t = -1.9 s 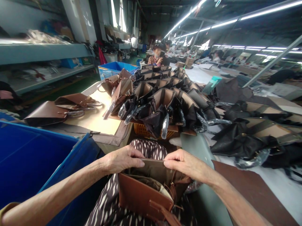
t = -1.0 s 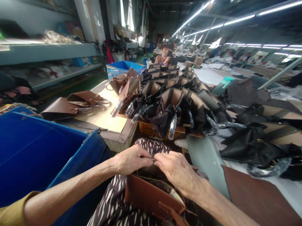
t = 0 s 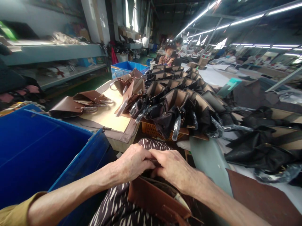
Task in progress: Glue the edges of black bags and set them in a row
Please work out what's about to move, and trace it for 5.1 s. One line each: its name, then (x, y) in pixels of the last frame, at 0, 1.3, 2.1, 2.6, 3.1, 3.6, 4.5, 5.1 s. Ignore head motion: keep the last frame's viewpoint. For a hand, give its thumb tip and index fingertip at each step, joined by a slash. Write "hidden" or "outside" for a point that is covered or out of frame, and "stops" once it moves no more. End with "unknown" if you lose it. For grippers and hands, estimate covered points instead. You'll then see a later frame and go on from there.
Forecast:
brown leather handbag with tan lining: (158, 195) (156, 191) (148, 198) (149, 193) (142, 195) (143, 199) (136, 192) (138, 191)
left hand: (154, 164)/(152, 171) (136, 172)/(143, 147) (144, 167)/(151, 158) (147, 163)/(154, 163) (149, 161)/(152, 165) (151, 162)/(155, 157) (129, 179)/(138, 171) (120, 161)/(123, 165)
right hand: (155, 170)/(152, 163) (168, 152)/(172, 158) (166, 169)/(171, 174) (165, 168)/(170, 169) (158, 160)/(159, 165) (155, 165)/(156, 167) (146, 163)/(149, 170) (149, 162)/(156, 169)

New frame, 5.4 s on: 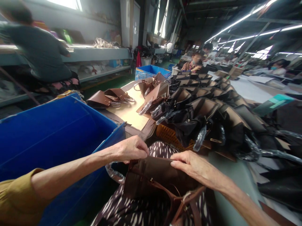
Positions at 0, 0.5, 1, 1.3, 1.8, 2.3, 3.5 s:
left hand: (144, 156)/(148, 161) (155, 158)/(155, 163) (160, 161)/(156, 164) (156, 158)/(156, 162) (156, 160)/(153, 164) (150, 151)/(148, 157) (151, 160)/(146, 168)
right hand: (172, 163)/(179, 173) (171, 163)/(179, 172) (170, 162)/(181, 167) (169, 160)/(173, 168) (166, 161)/(176, 168) (161, 161)/(168, 167) (152, 162)/(160, 168)

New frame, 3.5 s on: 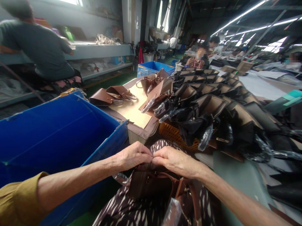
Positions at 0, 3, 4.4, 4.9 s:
brown leather handbag with tan lining: (163, 187) (175, 195) (177, 192) (176, 185)
right hand: (155, 162)/(164, 169) (210, 191)/(208, 193) (204, 177)/(198, 181) (200, 167)/(198, 174)

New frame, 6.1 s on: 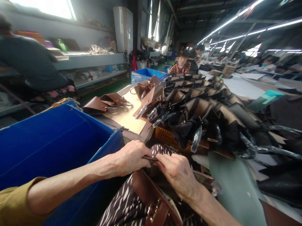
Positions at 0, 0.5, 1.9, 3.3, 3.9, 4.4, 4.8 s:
brown leather handbag with tan lining: (161, 191) (161, 193) (170, 187) (164, 190) (159, 190) stops
left hand: (149, 165)/(146, 168) (152, 160)/(146, 166) (152, 191)/(138, 149) (149, 181)/(150, 169) (148, 161)/(143, 169) (151, 159)/(151, 164) (152, 160)/(151, 166)
right hand: (157, 161)/(156, 162) (158, 161)/(158, 168) (165, 148)/(166, 153) (169, 155)/(174, 163) (164, 157)/(175, 161) stops

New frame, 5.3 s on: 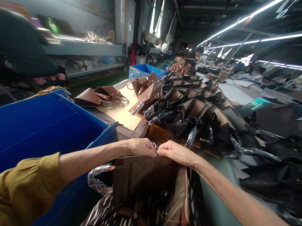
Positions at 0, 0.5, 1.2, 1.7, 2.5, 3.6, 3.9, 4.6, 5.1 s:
brown leather handbag with tan lining: (151, 190) (150, 189) (152, 192) (153, 194) (158, 192) (158, 192) (158, 191) (157, 192) (157, 194)
left hand: (154, 157)/(148, 158) (155, 157)/(149, 160) (162, 160)/(157, 164) (163, 164)/(160, 167) (170, 161)/(165, 162) (169, 157)/(164, 160) (167, 156)/(163, 160) (170, 161)/(164, 163) (166, 159)/(165, 164)
right hand: (158, 154)/(168, 157) (165, 154)/(167, 162) (168, 158)/(177, 161) (169, 161)/(176, 165) (179, 161)/(174, 161) (178, 163)/(178, 166) (176, 160)/(174, 161) (173, 161)/(172, 165) (173, 160)/(168, 163)

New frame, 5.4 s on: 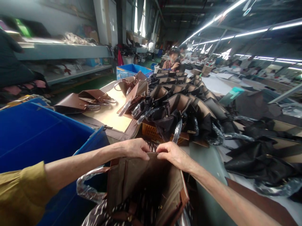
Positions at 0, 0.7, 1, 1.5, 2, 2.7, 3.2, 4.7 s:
brown leather handbag with tan lining: (146, 188) (145, 186) (144, 186) (142, 190) (143, 194) (144, 197) (146, 190) (91, 97)
left hand: (148, 159)/(148, 162) (137, 150)/(134, 157) (124, 161)/(124, 165) (123, 165)/(124, 171) (122, 166)/(111, 177) (123, 170)/(121, 180) unknown
right hand: (159, 157)/(157, 158) (149, 154)/(154, 161) (145, 156)/(144, 161) (128, 163)/(137, 167) (127, 165)/(132, 171) (137, 163)/(144, 170) (166, 159)/(171, 164) unknown

